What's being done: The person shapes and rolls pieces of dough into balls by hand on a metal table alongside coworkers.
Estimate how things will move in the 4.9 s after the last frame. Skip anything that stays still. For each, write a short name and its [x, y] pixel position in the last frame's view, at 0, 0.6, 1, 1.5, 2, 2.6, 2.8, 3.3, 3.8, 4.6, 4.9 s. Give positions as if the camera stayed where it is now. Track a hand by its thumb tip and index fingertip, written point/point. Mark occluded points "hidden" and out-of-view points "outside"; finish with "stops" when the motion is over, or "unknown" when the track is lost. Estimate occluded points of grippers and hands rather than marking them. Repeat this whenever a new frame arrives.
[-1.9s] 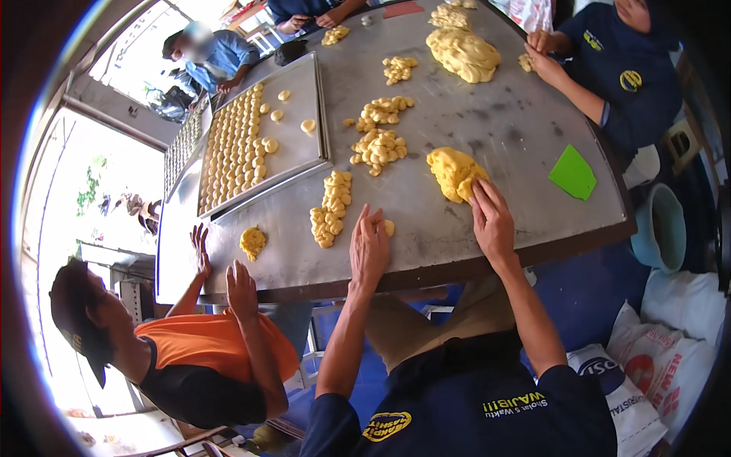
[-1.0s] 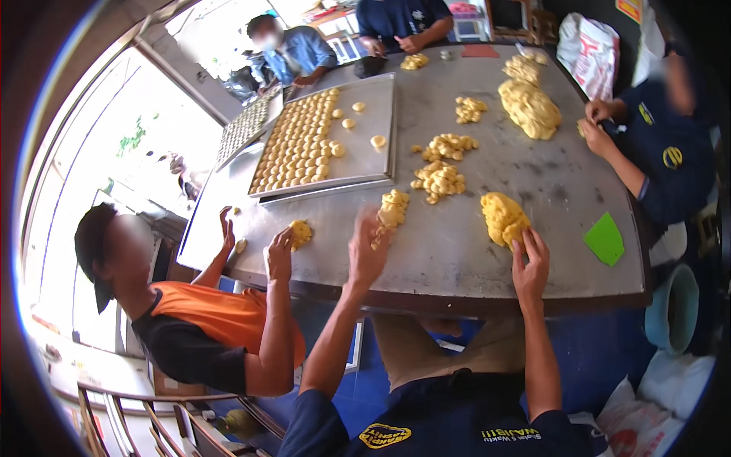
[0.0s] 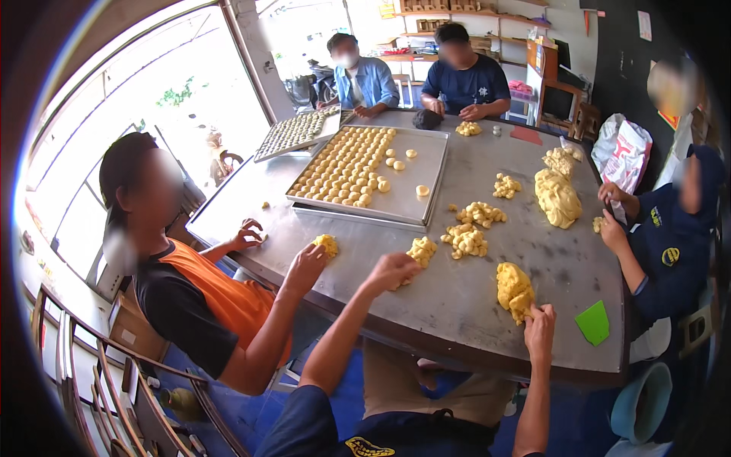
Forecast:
small pale dough ball: hidden hidden hidden [450, 307] [486, 315] [465, 320] [461, 318] hidden hidden [403, 166] [403, 166]
left hand: [415, 268]/[414, 265] [467, 280]/[458, 271] [469, 286]/[462, 272] [446, 304]/[441, 296] [482, 301]/[484, 300] [471, 322]/[468, 311] [472, 322]/[468, 309] [449, 291]/[455, 301] [456, 302]/[455, 298] [459, 264]/[446, 259] [454, 260]/[444, 258]
right hand: [527, 316]/[531, 298] [530, 320]/[537, 300] [529, 323]/[535, 306] [536, 330]/[537, 314] [498, 312]/[501, 297] [468, 316]/[467, 310] [470, 311]/[475, 298] [510, 305]/[521, 290] [512, 313]/[521, 300] stops

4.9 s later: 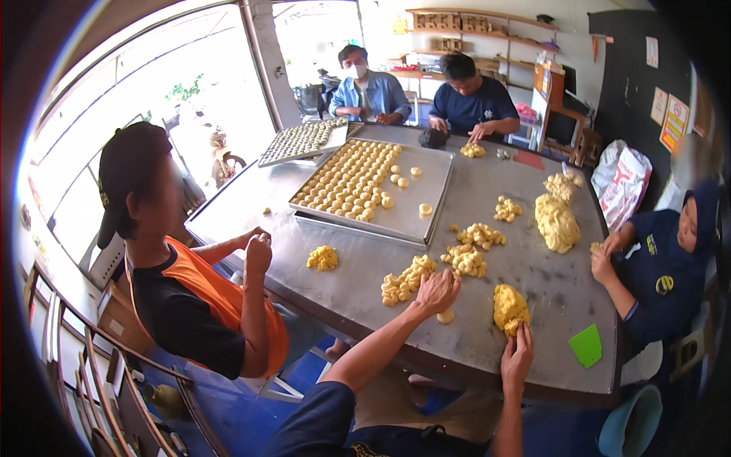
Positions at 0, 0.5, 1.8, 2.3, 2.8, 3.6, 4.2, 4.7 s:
small pale dough ball: hidden hidden hidden hidden hidden [435, 327] [436, 327] [457, 322]
left hand: [456, 279]/[446, 277] [438, 294]/[433, 280] [398, 271]/[397, 271] [394, 280]/[391, 278] [422, 310]/[422, 303] [453, 299]/[446, 294] [436, 321]/[434, 314] [461, 311]/[458, 309]
right hand: [512, 336]/[521, 319] [512, 335]/[523, 318] [518, 333]/[528, 319] [519, 348]/[525, 335] [523, 346]/[528, 332] [529, 349]/[535, 332] [537, 343]/[536, 329] [530, 349]/[534, 332]

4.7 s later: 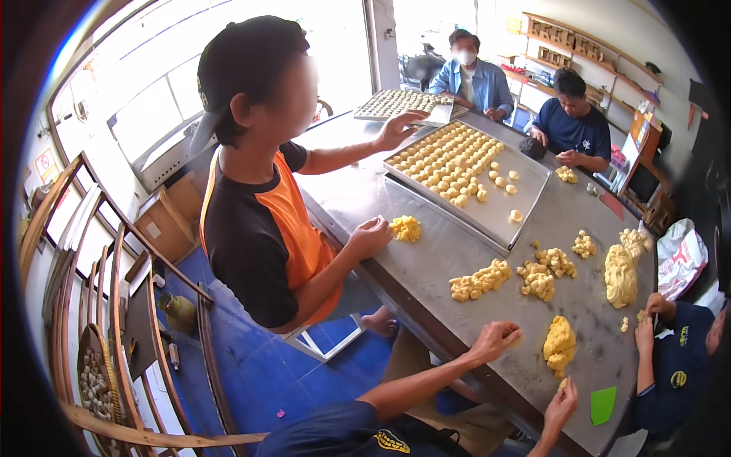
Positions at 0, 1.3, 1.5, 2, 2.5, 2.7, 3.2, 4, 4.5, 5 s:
small pale dough ball: [515, 338] hidden hidden hidden [502, 340] [502, 340] [507, 209] [505, 202] stops
left hand: [522, 329]/[518, 325] [528, 355]/[521, 354] [522, 336]/[512, 347] [507, 342]/[510, 336] [519, 302]/[515, 301] [516, 316]/[517, 310] [467, 270]/[473, 261] [506, 337]/[504, 326] [525, 328]/[527, 310] [515, 320]/[514, 310]
right hand: [560, 389]/[569, 374] [542, 360]/[549, 347] [553, 375]/[569, 366] [547, 380]/[562, 370] [548, 380]/[563, 369] [546, 381]/[561, 370] [546, 376]/[564, 366] [556, 377]/[572, 363] [549, 375]/[566, 363] [565, 381]/[574, 365]

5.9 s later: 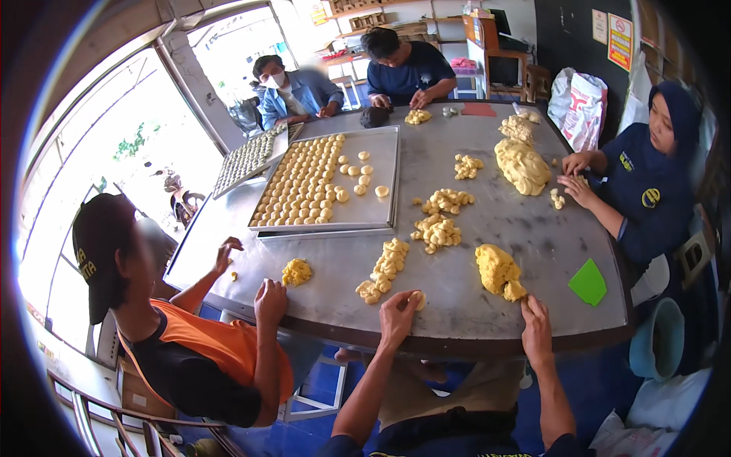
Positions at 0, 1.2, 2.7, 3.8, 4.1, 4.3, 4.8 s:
small pale dough ball: [418, 300] [448, 307] [422, 308] hidden hidden hidden hidden
left hand: [420, 293]/[417, 289] [462, 310]/[455, 301] [417, 271]/[414, 277] [368, 296]/[362, 282] [375, 292]/[368, 283] [370, 273]/[367, 273] [370, 292]/[369, 283]
right hand: [532, 316]/[527, 296] [456, 301]/[459, 285] [511, 303]/[517, 285] [515, 303]/[516, 282] [522, 298]/[523, 278] [518, 297]/[519, 279] [529, 293]/[527, 278]

